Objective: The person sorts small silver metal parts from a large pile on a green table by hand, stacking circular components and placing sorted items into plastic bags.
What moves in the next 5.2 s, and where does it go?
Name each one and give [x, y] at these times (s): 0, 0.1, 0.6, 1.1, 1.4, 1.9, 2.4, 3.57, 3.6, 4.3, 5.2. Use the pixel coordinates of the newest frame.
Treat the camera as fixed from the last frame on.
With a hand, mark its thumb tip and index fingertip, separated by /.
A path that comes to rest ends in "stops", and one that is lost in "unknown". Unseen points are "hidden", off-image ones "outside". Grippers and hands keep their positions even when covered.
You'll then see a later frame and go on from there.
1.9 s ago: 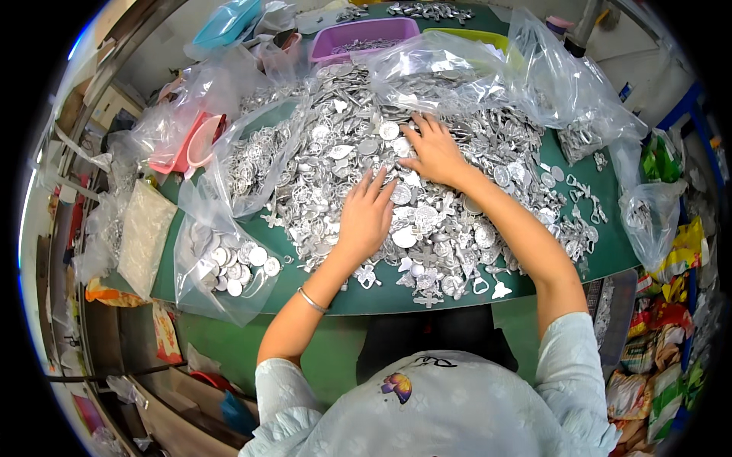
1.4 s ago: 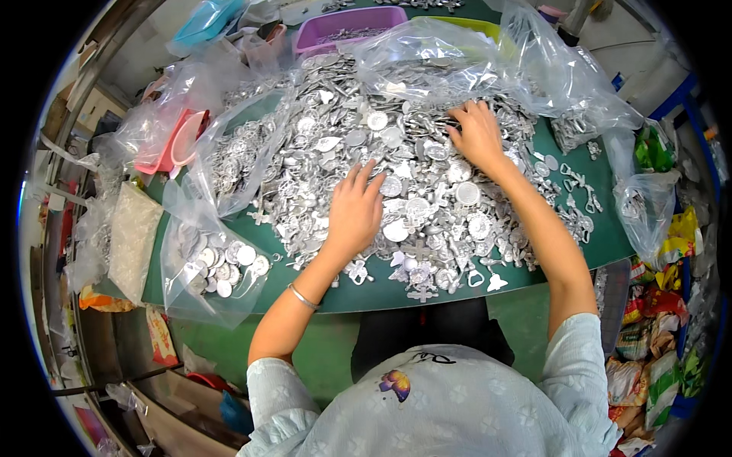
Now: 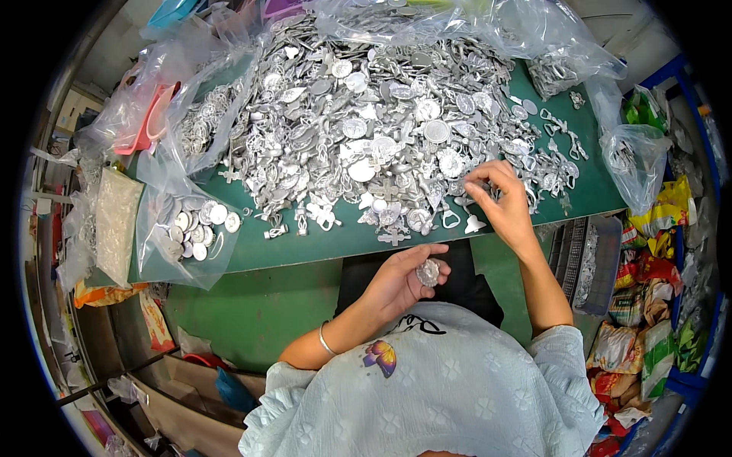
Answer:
ornate round silver pendants: hidden hidden hidden hidden hidden hidden hidden [418, 253] [424, 249] [442, 200] [438, 180]
left hand: [423, 246]/[441, 245] [421, 255]/[438, 255] [402, 240]/[390, 211] [369, 221]/[364, 202] [324, 162]/[316, 143] [381, 233]/[372, 212] [323, 203]/[324, 198] [428, 233]/[441, 221] [433, 231]/[446, 219] [435, 169]/[452, 164] [427, 150]/[445, 136]
right hand: [466, 191]/[468, 184] [446, 204]/[449, 186] [432, 221]/[411, 196] [444, 214]/[436, 196] [456, 169]/[459, 170] [416, 219]/[421, 208] [389, 256]/[381, 231] [508, 196]/[512, 187] [518, 189]/[521, 181] [483, 118]/[485, 96] [488, 138]/[483, 122]

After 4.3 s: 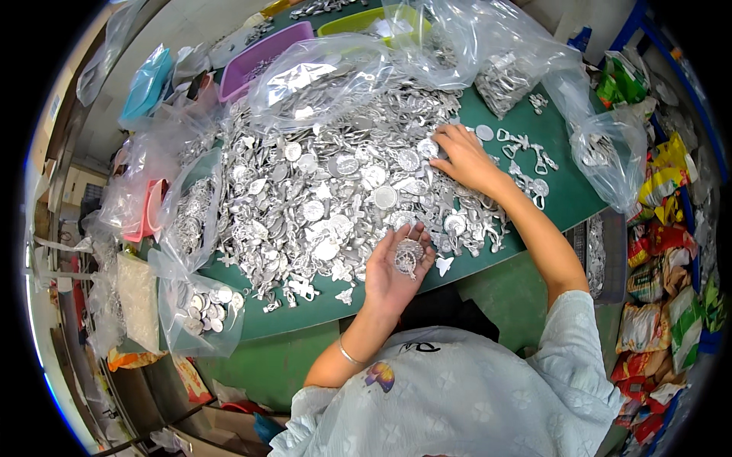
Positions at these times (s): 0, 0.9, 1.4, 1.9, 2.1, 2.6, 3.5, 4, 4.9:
ornate round silver pendants: [407, 256] [398, 239] [408, 227] hidden hidden hidden hidden hidden hidden
bunch of silver openwork rings: hidden hidden hidden hidden hidden [396, 207] [398, 246] [395, 254] [409, 240]
left hand: [390, 234]/[407, 224] [376, 222]/[394, 199] [336, 213]/[328, 170] [313, 201]/[304, 182] [344, 219]/[329, 208] [371, 193]/[394, 188] [378, 220]/[391, 210] [378, 229]/[391, 217] [385, 217]/[411, 210]
right hand: [436, 161]/[434, 137] [440, 186]/[432, 172] [413, 166]/[410, 152] [390, 137]/[390, 130] [395, 123]/[396, 119] [401, 198]/[395, 192] [373, 170]/[369, 147] [411, 149]/[409, 130] [399, 168]/[391, 154]

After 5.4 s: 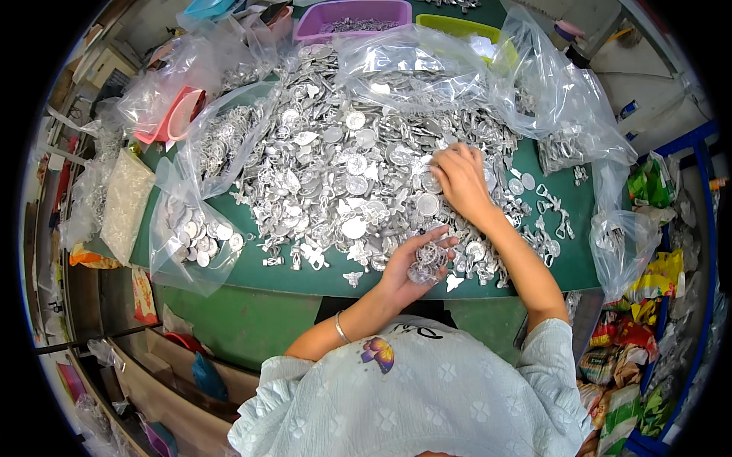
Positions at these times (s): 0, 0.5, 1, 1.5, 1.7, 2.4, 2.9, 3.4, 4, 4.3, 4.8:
bunch of silver openwork rings: [428, 262] [424, 266] [418, 265] [422, 266] [427, 267] [431, 277] [434, 280] [439, 264] [438, 261] [445, 274] [438, 275]
left hand: [426, 234]/[446, 230] [420, 240]/[440, 230] [411, 241]/[431, 230] [413, 243]/[435, 233] [420, 242]/[442, 233] [430, 245]/[449, 246] [438, 255]/[456, 246] [432, 235]/[452, 230] [421, 229]/[448, 225] [450, 245]/[459, 243] [443, 250]/[450, 246]
right hand: [435, 173]/[435, 164] [429, 164]/[425, 152] [432, 172]/[434, 169] [482, 202]/[484, 201] [494, 206]/[495, 204] [484, 211]/[486, 204] [474, 193]/[477, 183] [467, 242]/[468, 236] [472, 225]/[471, 220] [463, 194]/[466, 179] [488, 192]/[494, 180]

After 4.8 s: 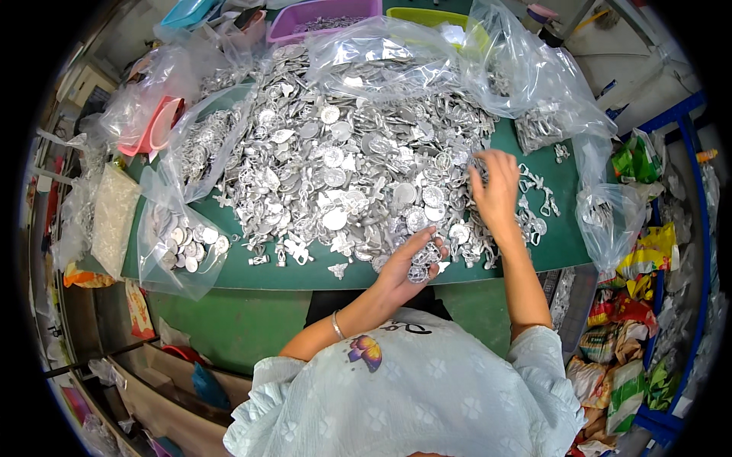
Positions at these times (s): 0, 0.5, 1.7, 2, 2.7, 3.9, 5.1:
left hand: [426, 235]/[434, 230] [413, 218]/[423, 211] [418, 241]/[435, 236] [420, 246]/[430, 240] [419, 240]/[428, 233] [411, 232]/[423, 221] [391, 219]/[422, 215]
right hand: [467, 174]/[473, 161] [443, 207]/[443, 200] [454, 204]/[458, 196] [462, 179]/[462, 167] [437, 180]/[440, 175] [443, 239]/[445, 237] [438, 158]/[440, 161]

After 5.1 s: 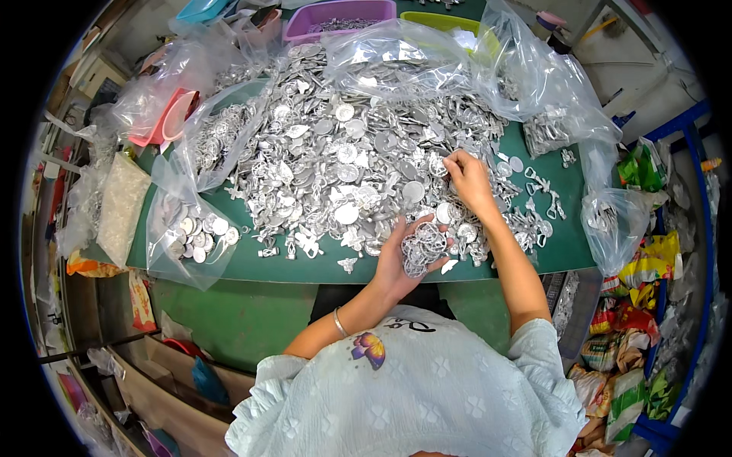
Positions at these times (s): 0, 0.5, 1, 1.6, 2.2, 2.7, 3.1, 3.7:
bunch of silver openwork rings: [422, 248] [410, 238] [410, 253] [408, 258] [391, 260] [371, 264] [337, 273] [325, 268]
left hand: [401, 217]/[431, 215] [398, 214]/[412, 202] [399, 228]/[415, 217] [400, 237]/[410, 225] [385, 240]/[395, 224] [359, 242]/[375, 233] [325, 253]/[340, 244] [305, 247]/[329, 240]
right hand: [447, 159]/[449, 162] [425, 221]/[427, 205] [433, 159]/[436, 155] [421, 168]/[422, 161] [434, 161]/[435, 155] [362, 206]/[360, 193] [334, 205]/[335, 197] [276, 208]/[277, 188]

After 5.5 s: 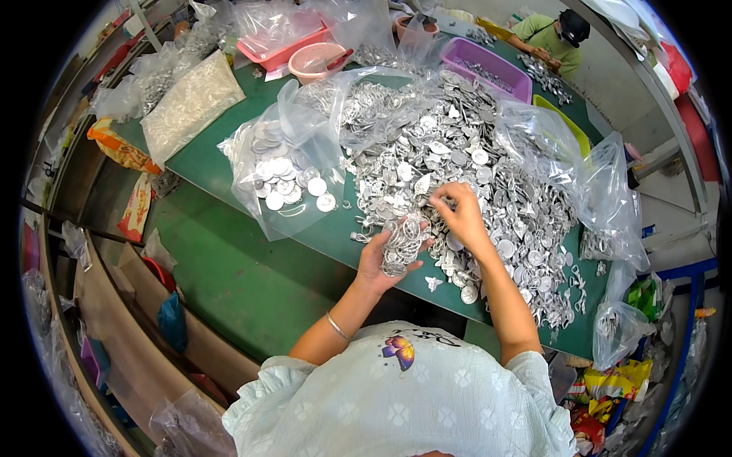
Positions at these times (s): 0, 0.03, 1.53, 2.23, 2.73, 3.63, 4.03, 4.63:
bunch of silver openwork rings: [403, 243] [401, 245] [429, 238] [465, 241] [419, 208] hidden hidden hidden
left hand: [386, 228]/[408, 216] [386, 229]/[407, 217] [404, 210]/[425, 205] [440, 211]/[458, 208] [411, 187]/[432, 184] [461, 125]/[466, 101] [346, 289]/[354, 290] [299, 329]/[304, 327]
right hand: [428, 209]/[431, 204] [430, 211]/[433, 204] [455, 234]/[452, 220] [495, 247]/[503, 233] [474, 263]/[485, 253] [473, 275]/[473, 269] [466, 348]/[463, 350] [417, 361]/[415, 366]

